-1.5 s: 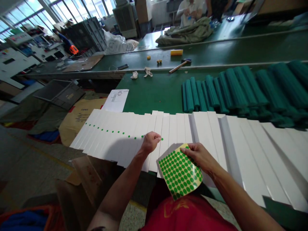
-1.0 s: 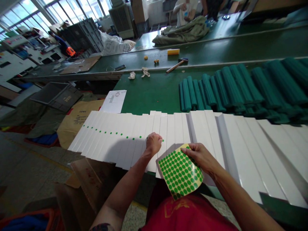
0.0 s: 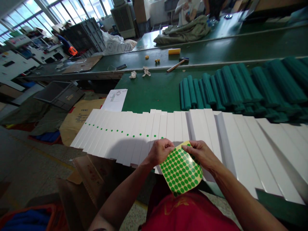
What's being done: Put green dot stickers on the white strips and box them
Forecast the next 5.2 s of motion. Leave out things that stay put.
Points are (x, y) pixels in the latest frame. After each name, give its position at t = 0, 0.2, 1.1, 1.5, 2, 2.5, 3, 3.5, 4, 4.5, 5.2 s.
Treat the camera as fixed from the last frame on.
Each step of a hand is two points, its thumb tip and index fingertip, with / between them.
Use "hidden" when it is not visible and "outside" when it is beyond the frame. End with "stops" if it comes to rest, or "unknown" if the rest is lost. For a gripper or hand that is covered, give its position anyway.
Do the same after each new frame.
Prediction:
sheet of green dot stickers: (181, 169) (182, 168) (188, 173) (203, 175) (218, 183) (198, 170) (189, 170) (193, 174) (208, 174) (213, 177) (224, 180)
left hand: (173, 148)/(174, 149) (172, 146)/(173, 148) (170, 139)/(168, 133) (194, 162)/(193, 156) (202, 164)/(203, 158) (190, 155)/(192, 152) (184, 148)/(184, 150) (176, 147)/(178, 149) (178, 139)/(178, 140) (177, 137)/(177, 139) (188, 134)/(185, 134)
right hand: (182, 148)/(181, 152) (183, 148)/(182, 153) (191, 152)/(190, 156) (213, 155)/(206, 156) (225, 171)/(212, 163) (201, 158)/(197, 157) (190, 154)/(190, 155) (192, 158)/(191, 160) (206, 159)/(206, 162) (213, 161)/(212, 164) (224, 164)/(221, 166)

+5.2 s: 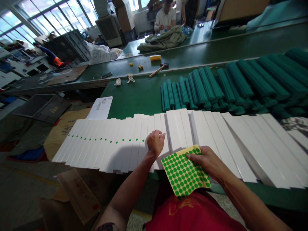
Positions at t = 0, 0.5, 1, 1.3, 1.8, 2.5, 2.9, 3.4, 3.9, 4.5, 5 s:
sheet of green dot stickers: (185, 171) (198, 172) (182, 168) (178, 165) (177, 165) (172, 165) (173, 164) (177, 163) (179, 164) (182, 164) (189, 166)
long white box: (174, 134) (171, 133) (147, 140) stops
left hand: (164, 134)/(161, 134) (175, 140)/(167, 128) (149, 139)/(142, 129) (153, 138)/(151, 133) (164, 149)/(164, 151) (145, 136)/(146, 137) (143, 135)/(144, 135) (162, 148)/(165, 148) (165, 147)/(165, 150) (165, 140)/(166, 142) (163, 135)/(164, 138)
right hand: (185, 156)/(185, 159) (197, 158)/(198, 161) (182, 154)/(182, 155) (179, 151)/(179, 154) (174, 151)/(175, 153) (172, 150)/(173, 152) (174, 150)/(174, 151) (176, 148)/(177, 150) (178, 150)/(178, 152) (183, 151)/(183, 152) (191, 152)/(190, 154)

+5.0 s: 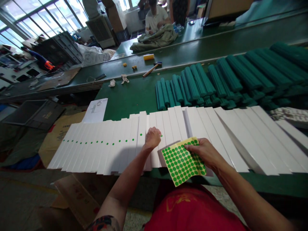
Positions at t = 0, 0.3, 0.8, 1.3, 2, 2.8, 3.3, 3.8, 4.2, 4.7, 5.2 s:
sheet of green dot stickers: (183, 161) (184, 160) (185, 160) (189, 162) (196, 161) (198, 158) (205, 160) (206, 160) (205, 158) (207, 157) (230, 165)
left hand: (159, 134)/(160, 136) (161, 134)/(160, 134) (168, 146)/(170, 146) (168, 137)/(169, 138) (168, 133)/(168, 131) (178, 142)/(177, 143) (175, 132)/(175, 135) (176, 132)/(175, 133) (181, 143)/(181, 144) (185, 137)/(184, 138) (195, 132)/(195, 134)
right hand: (185, 148)/(185, 149) (186, 147)/(186, 149) (186, 147)/(186, 149) (190, 148)/(191, 150) (198, 148)/(198, 151) (199, 146)/(200, 148) (207, 147)/(208, 150) (209, 146)/(209, 148) (207, 145)/(208, 148) (210, 144)/(210, 147) (230, 151)/(232, 156)

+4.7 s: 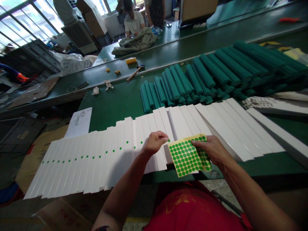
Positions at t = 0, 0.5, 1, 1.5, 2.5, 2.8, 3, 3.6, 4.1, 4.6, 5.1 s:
sheet of green dot stickers: (190, 155) (209, 161) (213, 162) (240, 153) (205, 152) (208, 147) (211, 145) (206, 150) (204, 145) (210, 154) (216, 156)
left hand: (168, 139)/(168, 140) (179, 132)/(179, 133) (179, 130)/(179, 128) (185, 141)/(171, 126) (180, 140)/(182, 144) (184, 140)/(189, 142) (191, 144)/(192, 138) (192, 148)/(190, 140) (188, 144)/(184, 135) (211, 147)/(203, 130) (214, 149)/(214, 145)
right hand: (190, 143)/(192, 145) (208, 147)/(210, 151) (212, 147)/(213, 151) (237, 140)/(237, 141) (204, 140)/(202, 141) (208, 134)/(206, 135) (211, 131)/(210, 133) (210, 139)/(205, 136) (212, 131)/(214, 131) (212, 136)/(208, 136) (215, 139)/(215, 142)

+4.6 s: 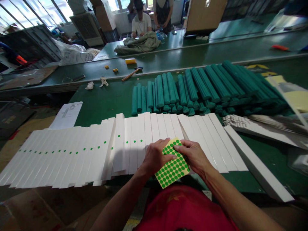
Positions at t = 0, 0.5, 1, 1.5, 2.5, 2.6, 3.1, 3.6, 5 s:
sheet of green dot stickers: (171, 164) (175, 167) (176, 166) (170, 163) (168, 162) (168, 162) (169, 169) (170, 172) (174, 170)
left hand: (175, 158)/(172, 141) (176, 161)/(178, 156) (175, 160)/(177, 152) (163, 161)/(164, 163) (164, 154)/(162, 158) (164, 154)/(162, 159) (170, 150)/(171, 144) (173, 147)/(174, 148) (146, 136)/(146, 138)
right hand: (174, 148)/(173, 147) (177, 151)/(177, 154) (178, 150)/(180, 152) (176, 147)/(179, 150) (174, 152)/(173, 152) (175, 152)/(173, 153) (173, 152)/(175, 158) (173, 154)/(177, 159) (176, 151)/(175, 158)

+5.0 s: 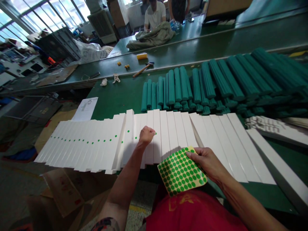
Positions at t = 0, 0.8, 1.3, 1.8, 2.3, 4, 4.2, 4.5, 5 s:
sheet of green dot stickers: (182, 171) (181, 167) (182, 168) (181, 168) (182, 168) (188, 166) (189, 165) (188, 165) (191, 167)
left hand: (154, 133)/(155, 135) (170, 137)/(171, 137) (182, 145)/(184, 146) (169, 135)/(170, 136) (162, 132)/(163, 133) (172, 133)/(171, 131) (180, 140)/(179, 143) (184, 146)/(186, 147) (183, 138)/(183, 139)
right hand: (186, 152)/(184, 159) (185, 150)/(184, 154) (184, 151)/(184, 155) (184, 151)/(183, 155) (186, 152)/(186, 156) (191, 150)/(191, 154) (192, 149)/(192, 153) (191, 149)/(191, 153) (193, 151)/(194, 155)

